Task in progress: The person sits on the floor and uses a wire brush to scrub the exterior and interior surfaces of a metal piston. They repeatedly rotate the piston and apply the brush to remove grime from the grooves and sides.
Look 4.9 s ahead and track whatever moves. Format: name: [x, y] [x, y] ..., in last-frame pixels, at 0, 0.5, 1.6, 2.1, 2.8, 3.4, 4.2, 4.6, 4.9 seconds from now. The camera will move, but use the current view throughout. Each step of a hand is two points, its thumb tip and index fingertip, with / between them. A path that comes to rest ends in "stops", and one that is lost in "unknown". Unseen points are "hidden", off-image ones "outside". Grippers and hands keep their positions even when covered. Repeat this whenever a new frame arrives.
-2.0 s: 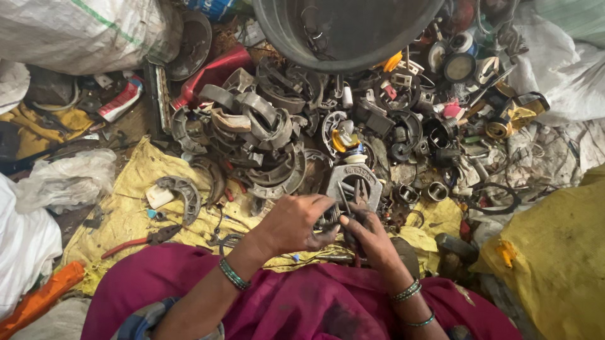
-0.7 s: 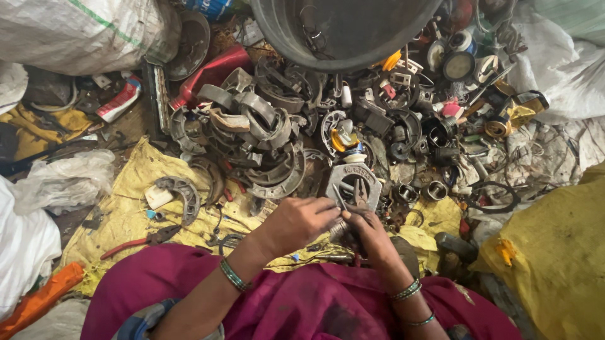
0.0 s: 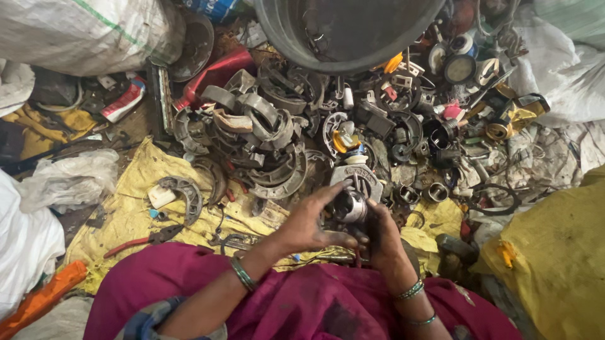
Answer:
grooved metal piston: [349, 207] [329, 197] [319, 192] [314, 188] [315, 189] [330, 210] [328, 217] [331, 215] [333, 211]
thin black-handled screwdriver: [352, 205] [359, 200] [368, 221] [362, 216] [347, 206] [380, 200] [360, 208] [360, 203] [354, 202]
left hand: [353, 243]/[347, 184] [342, 218]/[336, 177] [331, 219]/[329, 174] [329, 210]/[323, 165] [328, 206]/[319, 165] [334, 235]/[341, 190] [326, 239]/[339, 198] [337, 239]/[342, 198] [339, 230]/[337, 198]
right hand: [374, 200]/[348, 217] [362, 211]/[358, 195] [370, 234]/[370, 213] [358, 227]/[360, 209] [349, 221]/[352, 204] [360, 209]/[359, 207] [351, 214]/[353, 216] [355, 211]/[346, 206] [353, 210]/[349, 209]

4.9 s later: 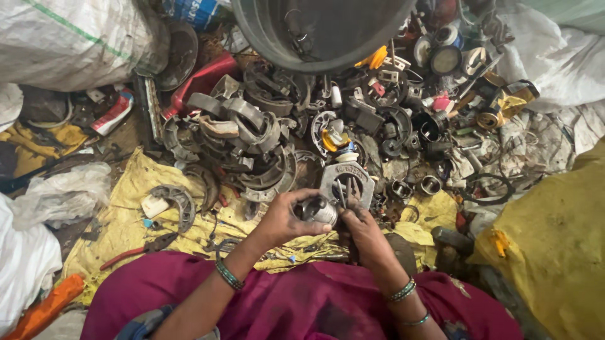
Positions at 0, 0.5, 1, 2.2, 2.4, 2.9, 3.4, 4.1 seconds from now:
grooved metal piston: [320, 212] [301, 189] [319, 211] [312, 203] [312, 203] [318, 204] [313, 197] [326, 198]
thin black-handled screwdriver: [343, 201] [329, 215] [314, 249] stops
left hand: [327, 230]/[324, 198] [300, 184]/[305, 182] [313, 193]/[321, 201] [306, 182]/[318, 189] [305, 183]/[316, 188] [311, 184]/[326, 189] [304, 178]/[318, 179] [332, 212]/[325, 185]
right hand: [342, 209]/[338, 208] [325, 226]/[329, 216] [331, 206]/[330, 198] [331, 211]/[333, 208] [332, 213]/[334, 209] [337, 201]/[331, 198] [333, 209]/[336, 193] [348, 198]/[348, 196]

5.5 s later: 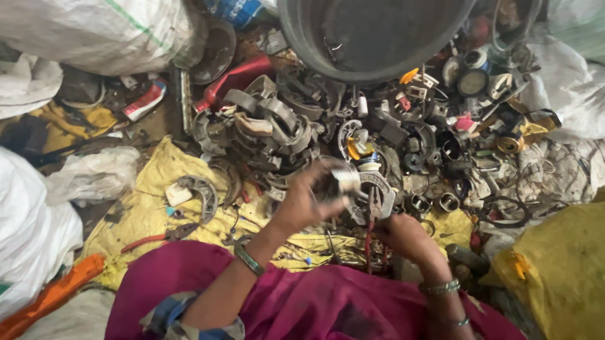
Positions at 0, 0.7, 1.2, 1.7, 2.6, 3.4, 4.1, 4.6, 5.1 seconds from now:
grooved metal piston: [342, 181] [336, 183] [355, 200] [356, 203] [350, 222] [350, 199] [353, 205] [353, 201] [355, 200]
left hand: [348, 202]/[346, 168] [330, 181]/[331, 163] [352, 220]/[357, 191] [352, 223]/[360, 190] [341, 221]/[356, 198] [346, 216]/[352, 181] [348, 225]/[356, 193] [348, 212]/[349, 187] [352, 221]/[370, 192]
right hand: [374, 230]/[376, 233] [372, 207]/[371, 193] [365, 211]/[365, 185] [364, 215]/[366, 188] [370, 224]/[369, 218] [356, 220]/[365, 187] [364, 216]/[366, 197] [368, 208]/[359, 193] [366, 209]/[358, 193]

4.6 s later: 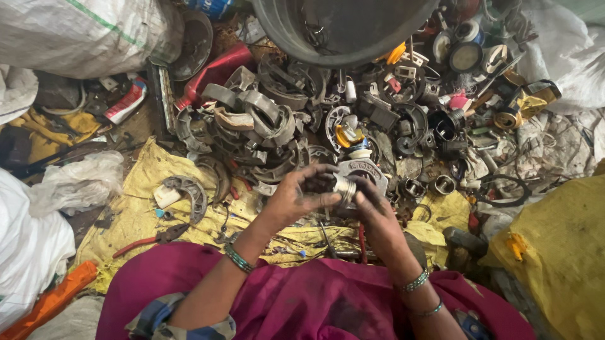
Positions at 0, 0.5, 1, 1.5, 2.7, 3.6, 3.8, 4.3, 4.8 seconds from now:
grooved metal piston: [342, 190] [344, 188] [341, 188] [341, 188] [349, 182] [341, 200] [333, 207] [359, 189] [335, 211]
left hand: [336, 201]/[337, 175] [342, 210]/[357, 180] [326, 199]/[344, 182] [329, 199]/[343, 185] [330, 192]/[330, 172] [324, 182]/[323, 175] [319, 174]/[316, 167] [327, 186]/[327, 177] [326, 193]/[332, 178]
right hand: [357, 196]/[348, 181] [356, 197]/[348, 181] [350, 196]/[345, 185] [352, 195]/[346, 186] [366, 200]/[359, 174] [329, 212]/[340, 181] [326, 219]/[327, 190] [359, 196]/[369, 174] [323, 223]/[323, 207]

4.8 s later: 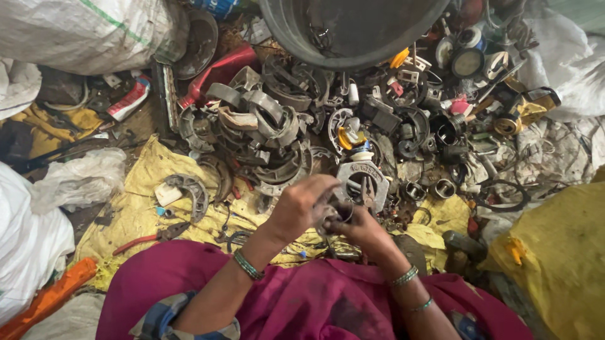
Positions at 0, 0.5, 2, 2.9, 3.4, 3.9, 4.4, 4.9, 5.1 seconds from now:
grooved metal piston: [337, 213] [361, 191] [383, 176] [387, 174] [393, 173] [394, 173] [395, 172] [393, 172] [391, 168]
left hand: [330, 195]/[336, 180] [328, 190]/[332, 184] [308, 209]/[316, 204] [315, 209]/[318, 207] [311, 202]/[312, 200] [319, 221]/[325, 217] [317, 223]/[332, 210] [330, 211]/[329, 203] [338, 190]/[345, 187]
right hand: [326, 225]/[325, 209] [361, 191]/[359, 188] [385, 179]/[382, 178] [387, 178]/[385, 177] [392, 176]/[389, 174] stops

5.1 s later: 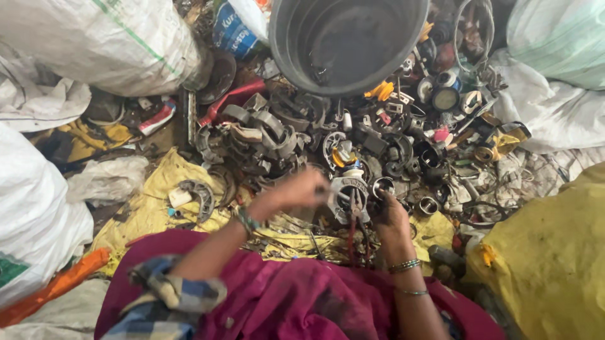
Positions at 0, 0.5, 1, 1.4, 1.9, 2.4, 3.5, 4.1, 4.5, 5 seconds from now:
grooved metal piston: [383, 188] [363, 195] [336, 189] [332, 194] [334, 195] [334, 197] [345, 200] [341, 204] [338, 199] [338, 194]
left hand: [331, 197]/[338, 196] [342, 204]/[338, 165] [333, 197]/[329, 180] [331, 195]/[327, 184] [324, 193]/[323, 185] [323, 190]/[319, 180] [339, 218]/[341, 183] [341, 219]/[340, 186] [339, 211]/[335, 184] [336, 208]/[336, 175]
right hand: [384, 192]/[380, 192] [365, 195]/[366, 190] [335, 210]/[348, 184] [335, 211]/[341, 184] [334, 211]/[340, 184] [337, 211]/[343, 187] [368, 197]/[349, 198] [361, 197]/[346, 202] [367, 188]/[343, 187] [348, 201]/[345, 181]

